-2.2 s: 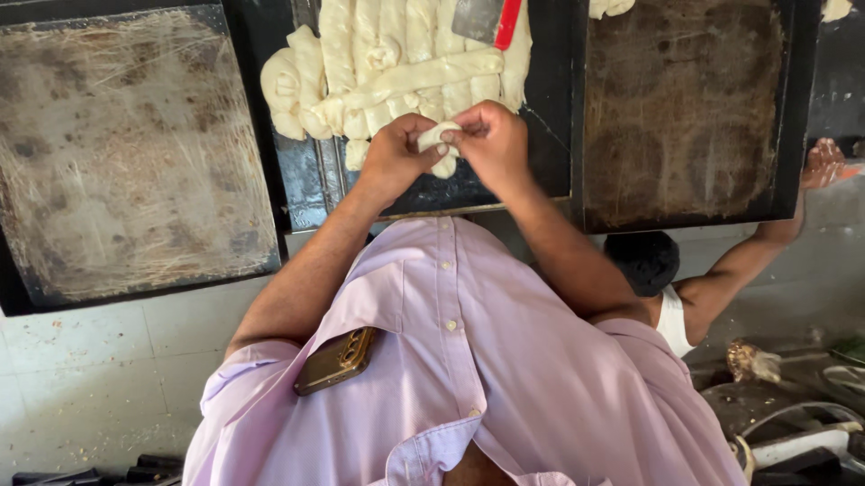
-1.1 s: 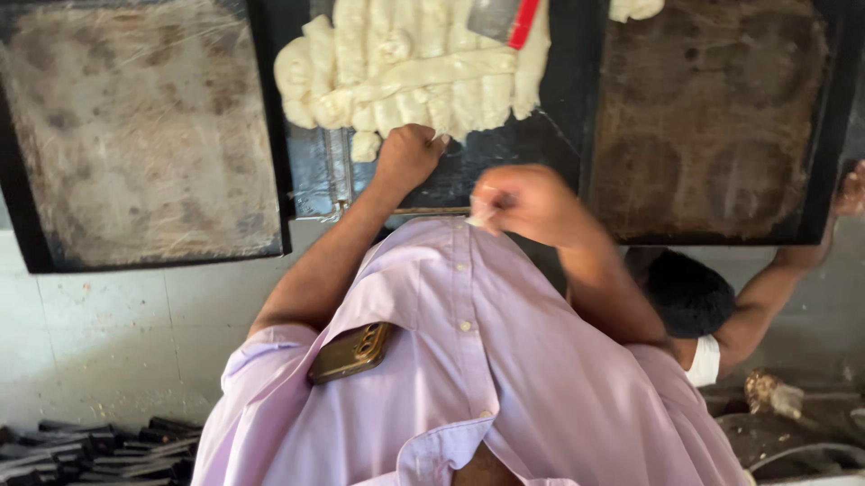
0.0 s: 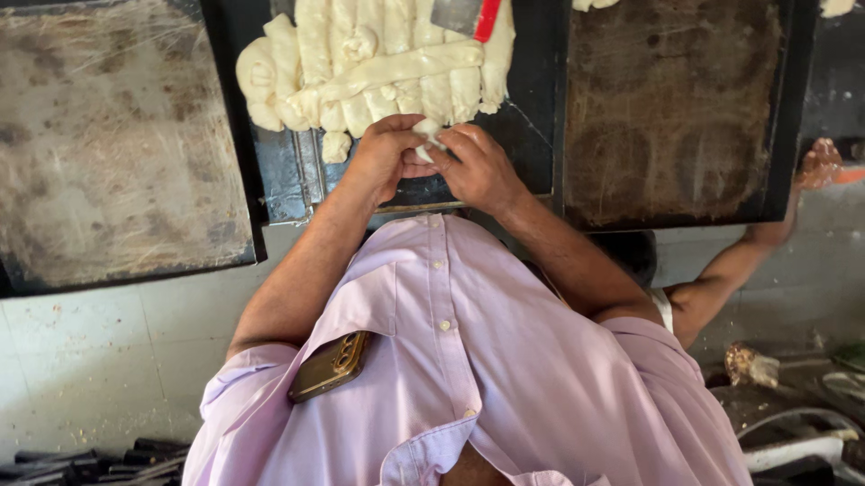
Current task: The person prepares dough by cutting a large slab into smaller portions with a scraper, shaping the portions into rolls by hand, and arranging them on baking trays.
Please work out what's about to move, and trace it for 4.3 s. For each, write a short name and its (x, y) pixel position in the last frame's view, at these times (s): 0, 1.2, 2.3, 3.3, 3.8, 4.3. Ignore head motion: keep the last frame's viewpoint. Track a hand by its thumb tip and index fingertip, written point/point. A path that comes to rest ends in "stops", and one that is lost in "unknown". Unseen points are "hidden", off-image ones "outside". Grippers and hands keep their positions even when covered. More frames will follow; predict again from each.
small dough roll: (427, 138) hidden outside stops
small dough lump: (335, 146) (335, 146) (373, 147) hidden hidden outside
round dough ball: (359, 43) (359, 43) (359, 43) (359, 43) (359, 43) (383, 31)
left hand: (421, 137)/(427, 120) (361, 124)/(358, 120) (374, 152)/(361, 143) (357, 172)/(350, 170) (339, 172)/(330, 168) (326, 163)/(317, 158)

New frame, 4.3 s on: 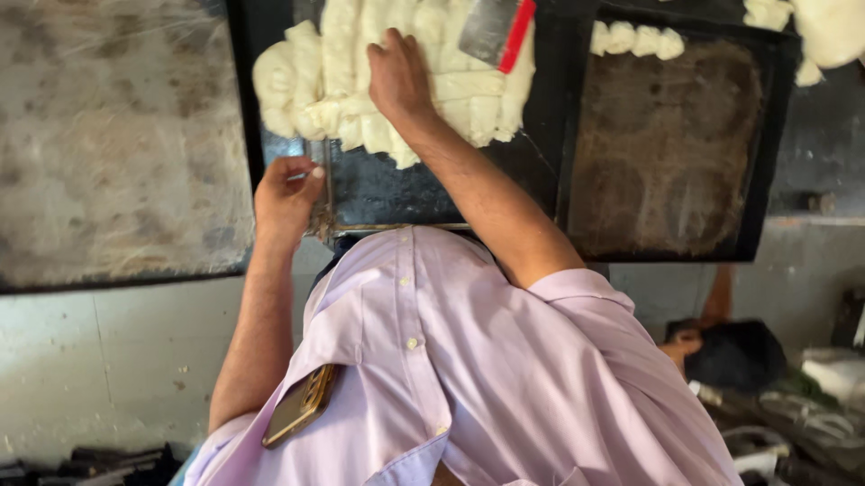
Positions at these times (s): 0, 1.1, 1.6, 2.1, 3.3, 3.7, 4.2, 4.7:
dough scraper with red handle: (496, 32) (496, 32) (496, 32) (496, 32) hidden hidden (476, 41) (465, 82)
long dough strip: (439, 88) (439, 88) (375, 85) (377, 83) (432, 212) (435, 200) (404, 191) (404, 191)
round dough ball: (389, 46) hidden (634, 58) stops
left hand: (319, 173)/(310, 165) (351, 175)/(339, 165) (303, 121)/(284, 104) (335, 116)/(324, 108) (369, 223)/(377, 209) (356, 199)/(365, 191) (305, 206)/(299, 198) (306, 195)/(300, 188)

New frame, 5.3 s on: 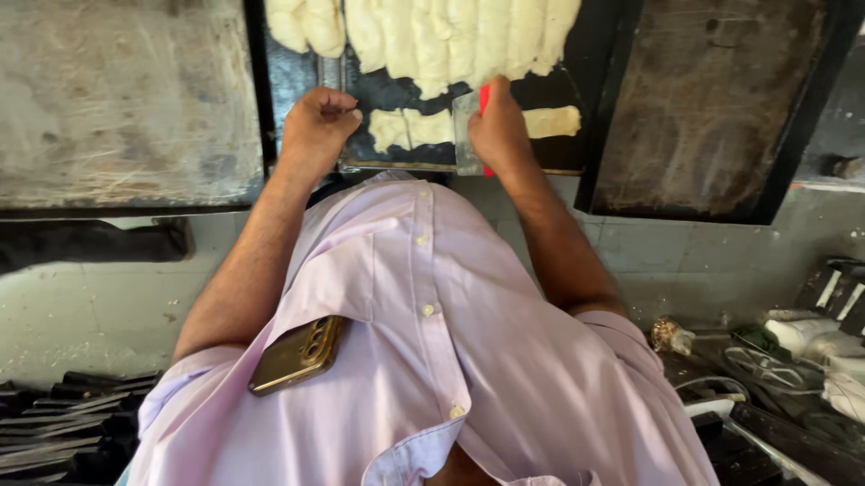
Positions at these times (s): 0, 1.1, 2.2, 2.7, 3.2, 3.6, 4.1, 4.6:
dough scraper with red handle: (473, 131) (492, 108) outside stops
cut dough piece: (388, 130) (349, 116) (381, 110) (395, 77) (414, 88) (426, 94) (431, 89) (407, 82)
left hand: (358, 113)/(351, 101) (344, 120)/(334, 113) (382, 115)/(374, 87) (399, 90)/(395, 62) (414, 108)/(414, 63) (420, 95)/(432, 73) (438, 111)/(431, 44) (415, 100)/(413, 68)
right hand: (486, 107)/(495, 82) (499, 77)/(518, 43) (497, 65)/(497, 53) (471, 132)/(459, 120) (423, 90)/(433, 71) (438, 116)/(450, 101) (442, 93)/(447, 82) (511, 46)/(492, 39)

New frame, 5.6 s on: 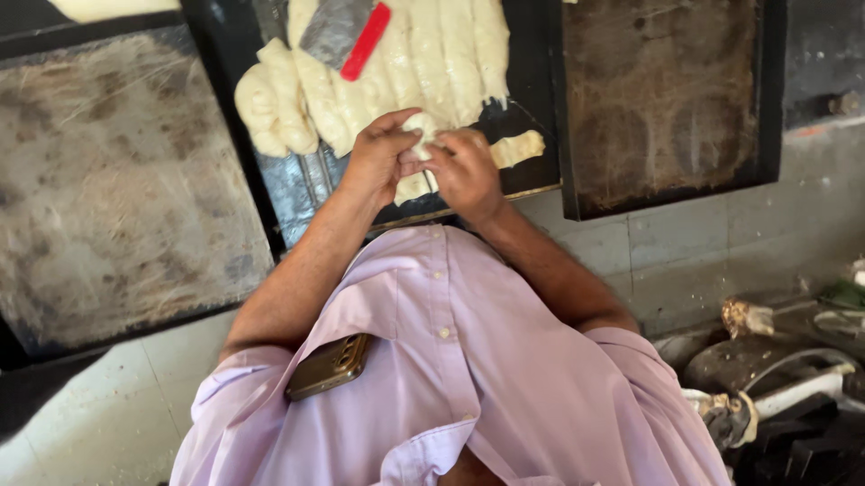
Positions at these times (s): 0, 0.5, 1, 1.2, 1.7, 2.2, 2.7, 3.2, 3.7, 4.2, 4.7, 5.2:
cut dough piece: (420, 132) (484, 119) (634, 18) outside stops
cut dough piece: (411, 188) (411, 188) (411, 188) (411, 188) (411, 188) (393, 191) (378, 163) (390, 156) (377, 142) (382, 148) (391, 154) (402, 149)
left hand: (415, 134)/(419, 111) (419, 145)/(425, 134) (389, 172)/(389, 169) (377, 177)/(371, 175) (384, 178)/(374, 174) (391, 203)/(380, 193) (381, 174)/(376, 152) (393, 160)/(381, 138) (364, 157)/(365, 122) (387, 156)/(375, 128) (387, 163)/(386, 130) (405, 159)/(408, 139)
right hand: (425, 160)/(429, 142) (497, 126)/(505, 96) unknown

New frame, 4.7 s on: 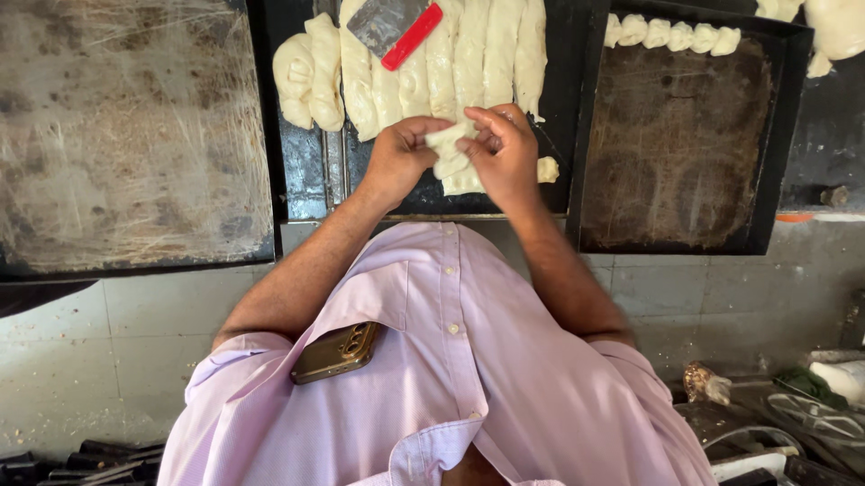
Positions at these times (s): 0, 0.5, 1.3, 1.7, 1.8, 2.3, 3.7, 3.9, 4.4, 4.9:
cut dough piece: (450, 144) (464, 141) (449, 151) (484, 145) (479, 148) (498, 149) outside outside stops
cut dough piece: (461, 182) (461, 182) (461, 182) (461, 182) (461, 182) (461, 182) (461, 182) (461, 182) (452, 192) (444, 162)
left hand: (444, 153)/(450, 120) (460, 152)/(465, 134) (458, 146)/(451, 152) (475, 173)/(481, 119) (473, 171)/(482, 126) (484, 149)/(492, 130) (343, 195)/(344, 186) (318, 193)/(321, 187) (465, 195)/(461, 171) (452, 165)/(445, 145)
right hand: (457, 143)/(462, 119) (474, 161)/(483, 145) (556, 200)/(537, 203) (517, 128)/(519, 121) (496, 138)/(498, 137) (499, 174)/(503, 159) outside (431, 59)/(442, 74) (470, 193)/(471, 185) (474, 171)/(474, 157)

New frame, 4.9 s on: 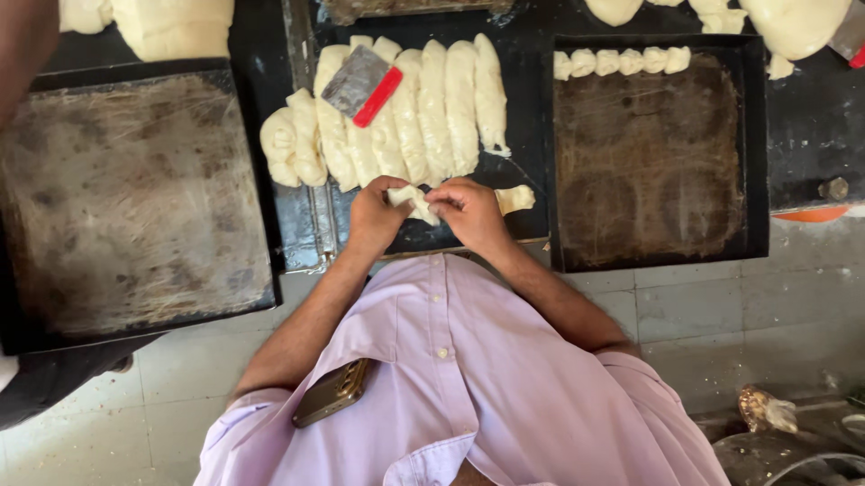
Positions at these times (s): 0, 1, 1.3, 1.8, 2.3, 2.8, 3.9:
cut dough piece: (414, 203) (406, 186) (436, 193) (401, 197) (427, 192) (434, 181) (712, 52)
left hand: (414, 205)/(407, 188) (416, 194)/(416, 175) (431, 213)/(424, 172) (406, 196)/(398, 199) (424, 209)/(418, 169) (430, 195)/(439, 180) (397, 207)/(398, 200)
right hand: (433, 208)/(431, 195) (422, 191)/(419, 171) (427, 198)/(433, 186) (520, 249)/(508, 241) (433, 188)/(439, 184) (439, 201)/(443, 189) (739, 66)/(740, 65)

